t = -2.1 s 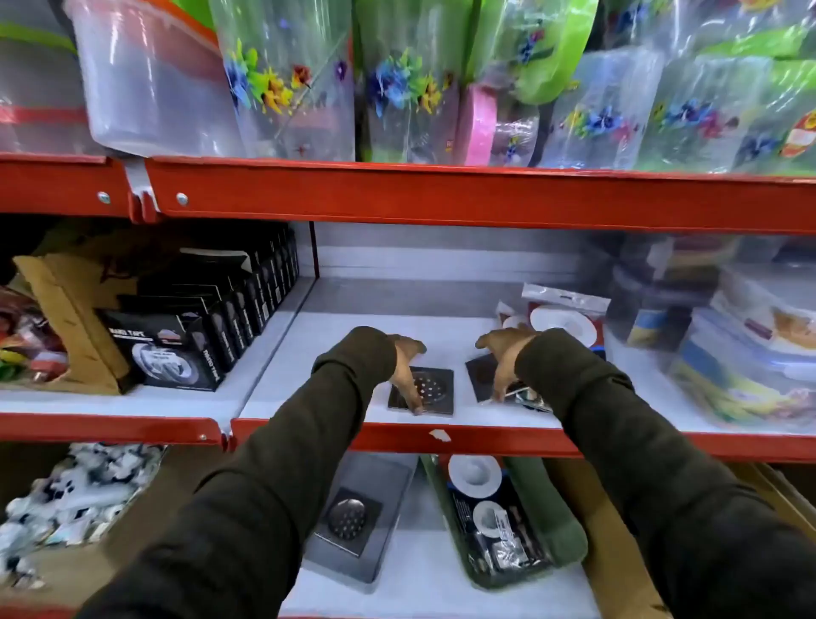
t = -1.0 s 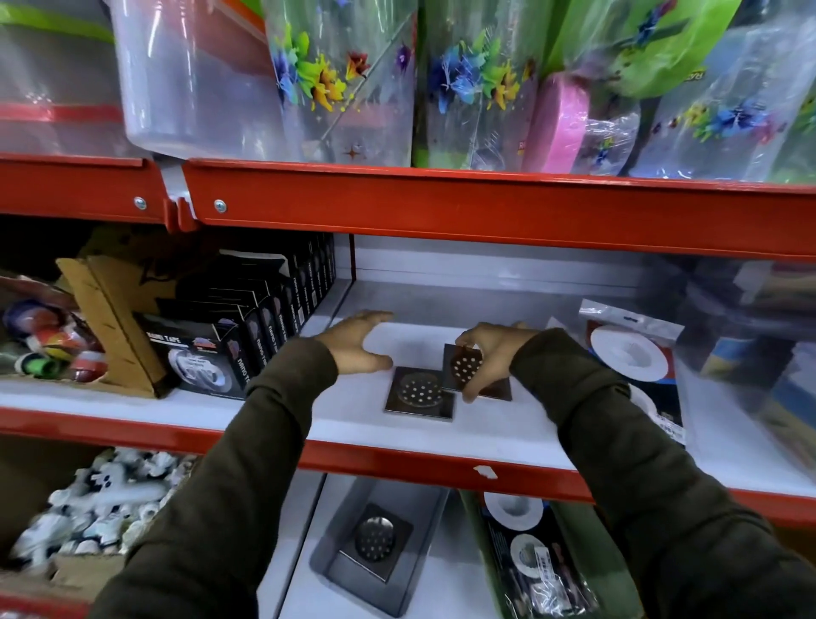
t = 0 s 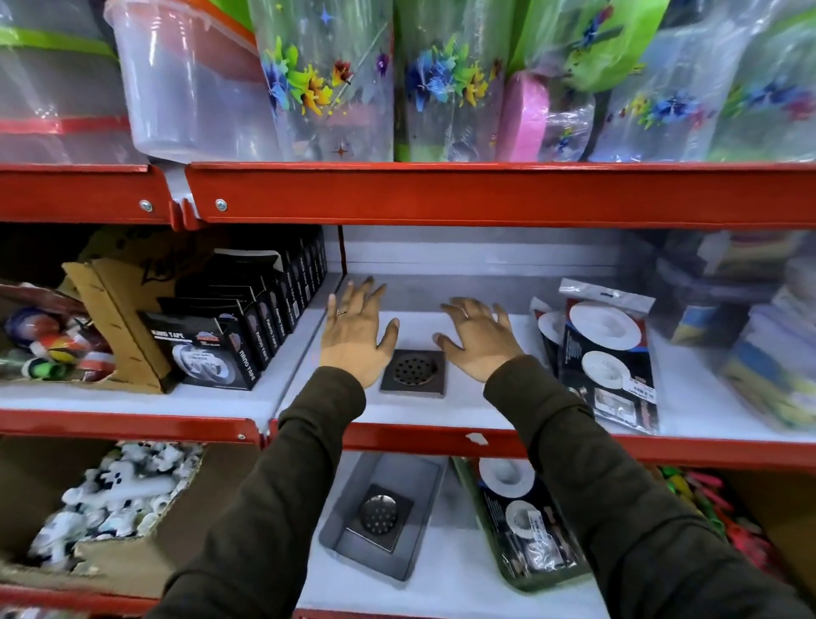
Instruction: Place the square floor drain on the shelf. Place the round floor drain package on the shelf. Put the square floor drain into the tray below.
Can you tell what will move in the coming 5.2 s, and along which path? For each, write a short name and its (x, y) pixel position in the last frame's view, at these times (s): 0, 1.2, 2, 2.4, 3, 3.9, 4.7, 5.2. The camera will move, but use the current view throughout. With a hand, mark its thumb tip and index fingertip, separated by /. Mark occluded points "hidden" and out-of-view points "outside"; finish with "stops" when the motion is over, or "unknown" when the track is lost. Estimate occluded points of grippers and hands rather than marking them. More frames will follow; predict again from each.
square steel floor drain: (413, 391) (413, 391) (413, 391) (413, 391) (413, 391) (413, 391) (413, 391) (408, 374)
square steel floor drain: (414, 370) (414, 370) (414, 370) (414, 370) (400, 359) (372, 503) (334, 507) (334, 507)
round white floor drain package: (608, 357) (588, 346) (592, 361) stops
left hand: (393, 320)/(382, 283) (557, 365)/(529, 348) (546, 360)/(523, 358) (388, 383)/(373, 352) (358, 389)/(351, 346) (358, 384)/(349, 344) (358, 387)/(345, 341) (358, 389)/(344, 340)
right hand: (437, 334)/(443, 304) (620, 358)/(628, 341) (633, 367)/(646, 337) (438, 374)/(443, 331) (393, 396)/(403, 336) (359, 533)/(377, 493) (394, 392)/(397, 373) (393, 404)/(418, 367)

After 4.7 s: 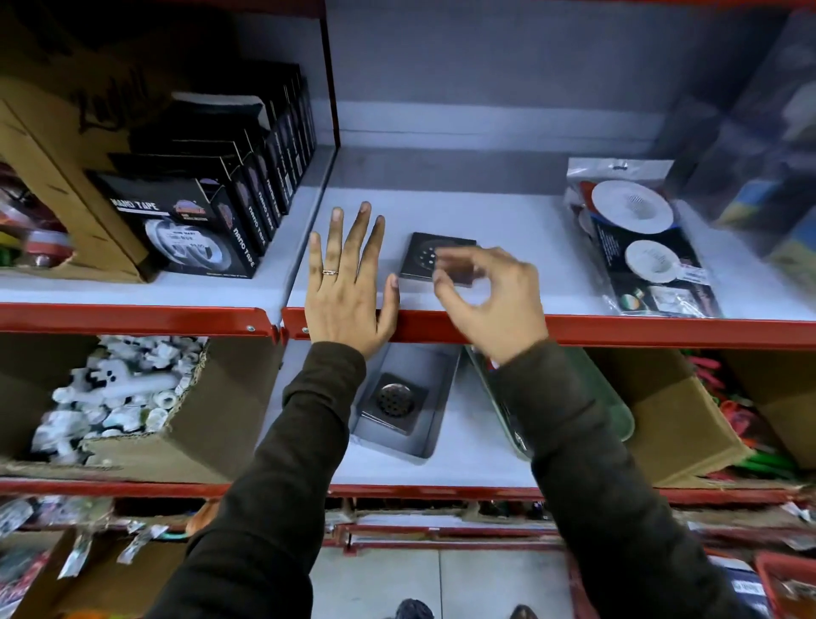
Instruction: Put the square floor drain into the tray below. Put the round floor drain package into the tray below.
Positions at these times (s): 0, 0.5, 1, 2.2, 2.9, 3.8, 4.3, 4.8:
square steel floor drain: (433, 258) (439, 259) (425, 418) (412, 406) stops
round white floor drain package: (641, 237) (641, 237) (641, 237) (641, 237) (670, 219) (593, 434) (573, 419) (637, 420)
left hand: (389, 272)/(369, 217) (388, 274)/(368, 215) (388, 273)/(370, 217) (460, 285)/(461, 247) (631, 257)/(616, 248) (551, 498)/(556, 501) (551, 465)/(551, 458) (660, 336)/(657, 319)
right hand: (441, 275)/(440, 253) (427, 292)/(447, 253) (421, 468)/(414, 382) (524, 348)/(517, 357) (725, 254)/(723, 241) (645, 482)/(631, 460) (614, 444)/(603, 419) (775, 315)/(756, 307)

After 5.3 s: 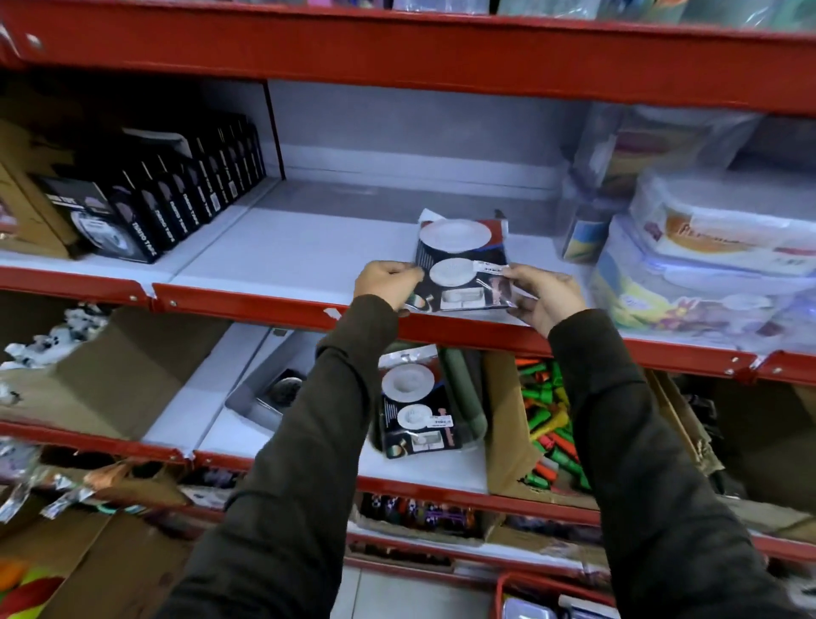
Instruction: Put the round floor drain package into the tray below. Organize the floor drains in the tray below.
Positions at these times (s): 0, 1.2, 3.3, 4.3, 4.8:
round white floor drain package: (459, 263) (412, 404) (412, 404) (418, 400) (414, 397)
green plastic tray: (433, 397) (414, 395) (419, 407) stops
left hand: (422, 278)/(425, 278) (369, 407)/(367, 405) (294, 374)/(302, 366) (408, 393)/(391, 387) unknown
right hand: (502, 275)/(504, 271) (463, 408)/(462, 393) (280, 395)/(302, 366) (437, 381)/(446, 381) unknown

